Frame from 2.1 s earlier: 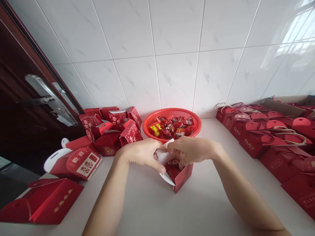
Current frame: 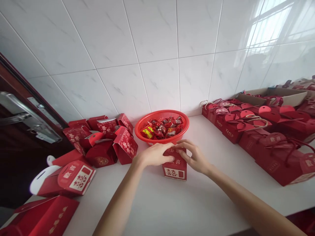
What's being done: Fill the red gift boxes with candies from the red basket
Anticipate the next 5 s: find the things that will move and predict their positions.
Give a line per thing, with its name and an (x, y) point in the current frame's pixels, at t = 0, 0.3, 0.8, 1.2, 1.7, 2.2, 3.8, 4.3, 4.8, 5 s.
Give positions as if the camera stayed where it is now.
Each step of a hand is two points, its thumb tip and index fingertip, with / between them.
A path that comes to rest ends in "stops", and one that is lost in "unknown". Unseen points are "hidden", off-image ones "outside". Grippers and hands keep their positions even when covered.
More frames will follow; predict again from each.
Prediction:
red gift box with white double-happiness label: (175, 165) (178, 164) (179, 165) (178, 165) (181, 166) (179, 164) (301, 127) hidden hidden hidden
left hand: (173, 158)/(175, 151) (177, 154)/(174, 153) (174, 152)/(172, 153) (172, 159)/(172, 152) (174, 164)/(174, 152) (182, 169)/(172, 149) (177, 166)/(177, 152) (178, 167)/(179, 155) (180, 171)/(181, 158) (179, 169)/(181, 161)
right hand: (180, 149)/(175, 150) (180, 149)/(178, 143) (179, 156)/(174, 153) (179, 154)/(173, 154) (179, 155)/(179, 159) (178, 155)/(176, 155) (298, 116)/(307, 110) unknown

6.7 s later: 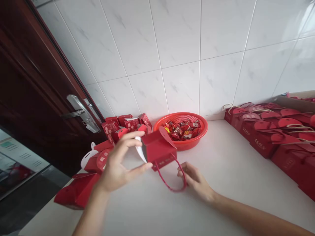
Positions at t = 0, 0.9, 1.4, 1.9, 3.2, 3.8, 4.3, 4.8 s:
red gift box with gold emblem and rope handle: (158, 150) (195, 168) (192, 168) (189, 169) (189, 167) (185, 167) (182, 166) (181, 166)
left hand: (144, 155)/(136, 142) (191, 160)/(184, 163) (175, 165)/(176, 165) (186, 167)/(180, 172) (180, 170)/(177, 148) (177, 162)/(173, 151) (173, 147)/(170, 148) (171, 142)/(171, 141)
right hand: (177, 177)/(178, 180) (204, 148)/(198, 143) (199, 164)/(192, 160) (197, 163)/(188, 154) (201, 170)/(194, 147) (198, 174)/(192, 145) (194, 141)/(191, 136) (182, 136)/(174, 131)

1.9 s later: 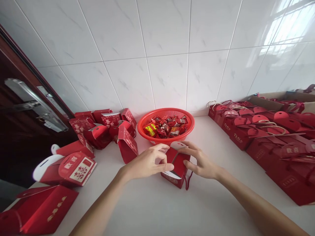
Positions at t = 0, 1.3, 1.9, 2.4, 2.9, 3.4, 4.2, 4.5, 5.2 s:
red gift box with gold emblem and rope handle: (176, 168) (176, 166) (172, 167) (169, 166) stops
handful of red wrapped candies: hidden hidden hidden hidden hidden (165, 126) (166, 120) (176, 117) (176, 120)
left hand: (173, 168)/(166, 173) (167, 172)/(163, 147) (164, 163)/(159, 150) (158, 147)/(156, 147) (157, 141)/(157, 140) (157, 142)/(158, 139) (167, 125)/(168, 123) (159, 122)/(161, 121) (161, 138)/(165, 131)
right hand: (184, 161)/(175, 152) (188, 169)/(181, 145) (185, 173)/(179, 142) (181, 139)/(178, 133) (168, 134)/(160, 129) (166, 127)/(166, 130) (163, 121)/(162, 120) (171, 112)/(171, 115) (173, 113)/(174, 116)

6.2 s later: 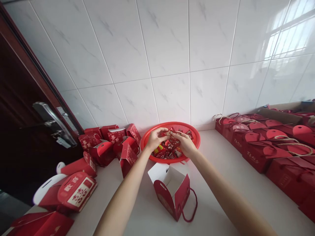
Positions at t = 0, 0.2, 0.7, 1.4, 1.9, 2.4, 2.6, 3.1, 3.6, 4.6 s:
handful of red wrapped candies: (174, 136) (179, 136) (181, 137) (180, 137) (178, 137) (177, 138) (177, 138) (180, 137) (179, 137) (178, 136)
left hand: (170, 136)/(168, 130) (165, 131)/(167, 130) (171, 148)/(164, 146) (165, 131)/(160, 136) (168, 131)/(161, 137) (171, 132)/(165, 138) (170, 131)/(166, 138) (167, 144)/(165, 144) (169, 147)/(168, 145) (167, 134)/(165, 134)
right hand: (171, 133)/(172, 132) (176, 130)/(178, 132) (179, 129)/(182, 130) (178, 129)/(181, 132) (175, 131)/(179, 132) (174, 132)/(177, 132) (174, 132)/(176, 133) (179, 130)/(181, 130) stops

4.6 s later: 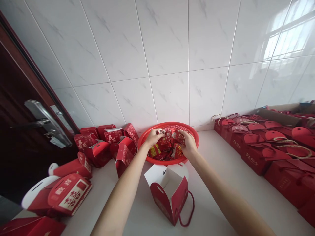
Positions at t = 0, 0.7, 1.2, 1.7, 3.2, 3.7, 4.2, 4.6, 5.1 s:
left hand: (165, 135)/(163, 135) (171, 139)/(171, 135) (170, 136)/(170, 134) (166, 130)/(164, 133) (166, 132)/(169, 130) (168, 135)/(169, 130) (164, 136)/(166, 135) (166, 138)/(166, 136) (163, 134)/(165, 132)

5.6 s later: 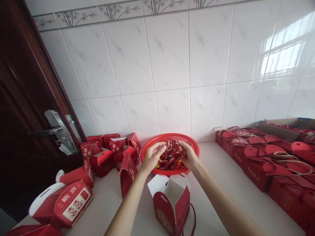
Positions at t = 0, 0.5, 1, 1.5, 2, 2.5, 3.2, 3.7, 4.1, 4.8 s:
red gift box with gold emblem and rope handle: (171, 206) (171, 206) (173, 211) (172, 216) (173, 217) (173, 217) (173, 217) (178, 224) stops
handful of red wrapped candies: (175, 149) (171, 151) (172, 171) (168, 194) (170, 207) (169, 211) (169, 217) (169, 217) hidden hidden
left hand: (166, 146)/(167, 144) (162, 150)/(160, 143) (165, 191)/(164, 195) (156, 228)/(166, 186) (154, 231)/(166, 180) (153, 230)/(164, 187) (154, 230)/(167, 175) outside/(181, 184) outside/(181, 207) (174, 213)/(180, 201)
right hand: (177, 141)/(178, 142) (172, 142)/(174, 145) (164, 170)/(167, 168) (167, 200)/(167, 197) (168, 201)/(163, 212) (166, 204)/(156, 207) (177, 198)/(175, 185) (188, 203)/(188, 182) (187, 203)/(184, 191) (189, 206)/(186, 195)

